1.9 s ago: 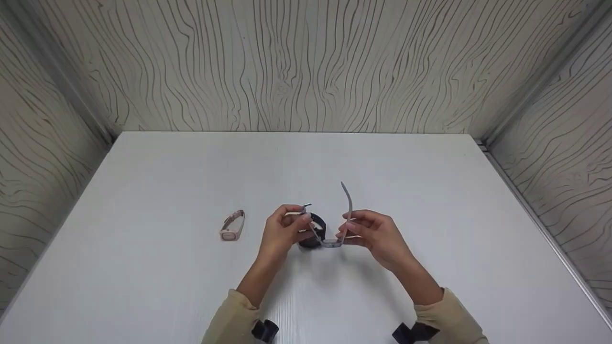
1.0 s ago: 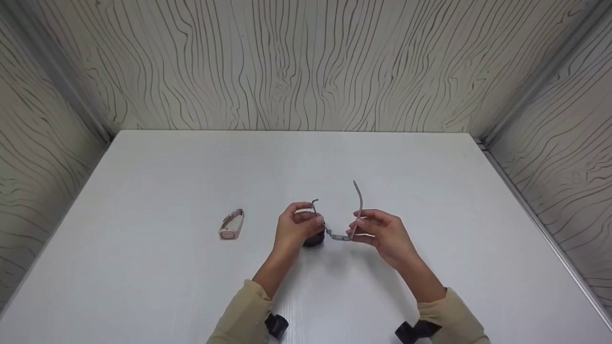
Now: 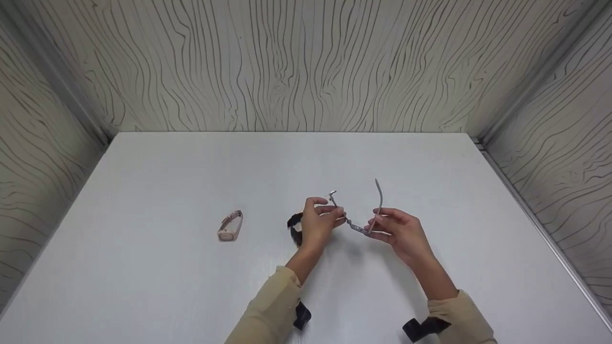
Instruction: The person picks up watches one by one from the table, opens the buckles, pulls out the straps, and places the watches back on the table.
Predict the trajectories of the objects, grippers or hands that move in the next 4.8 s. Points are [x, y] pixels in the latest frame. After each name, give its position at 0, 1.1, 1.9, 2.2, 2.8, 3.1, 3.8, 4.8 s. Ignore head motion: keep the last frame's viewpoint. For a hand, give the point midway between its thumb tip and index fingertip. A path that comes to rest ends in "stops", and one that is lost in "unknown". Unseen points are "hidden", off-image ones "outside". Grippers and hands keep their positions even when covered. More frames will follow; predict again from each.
grey wristwatch: [359, 229] [366, 236] [368, 238] [366, 235] [367, 233] [368, 234] [347, 221] [347, 221]
left hand: [344, 214] [356, 219] [351, 219] [350, 219] [354, 222] [352, 218] [304, 202] [295, 227]
right hand: [381, 223] [387, 231] [387, 232] [386, 232] [389, 230] [388, 225] [370, 221] [342, 237]

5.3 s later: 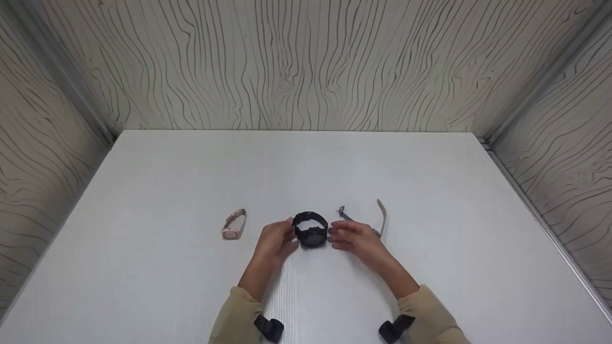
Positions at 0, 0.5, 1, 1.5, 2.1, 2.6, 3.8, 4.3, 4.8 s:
black sports watch: [311, 231] [313, 232] [317, 229] [318, 225] [324, 223] [326, 226] [329, 239] stops
left hand: [301, 230] [304, 233] [307, 231] [308, 225] [313, 221] [320, 230] [326, 240] [333, 239] [333, 238]
right hand: [342, 238] [341, 240] [344, 238] [347, 231] [347, 226] [349, 232] [342, 235] [340, 238] [337, 239]

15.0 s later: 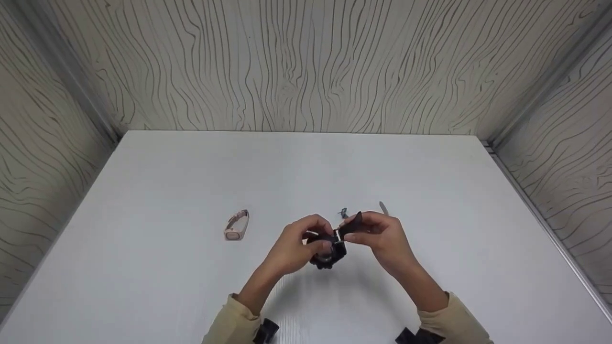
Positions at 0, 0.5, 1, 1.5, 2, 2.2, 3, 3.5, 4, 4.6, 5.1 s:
left hand: [340, 247] [336, 243] [332, 243] [333, 242] [331, 240] [330, 239] [332, 241] [331, 239] [330, 236] [330, 239] [333, 244]

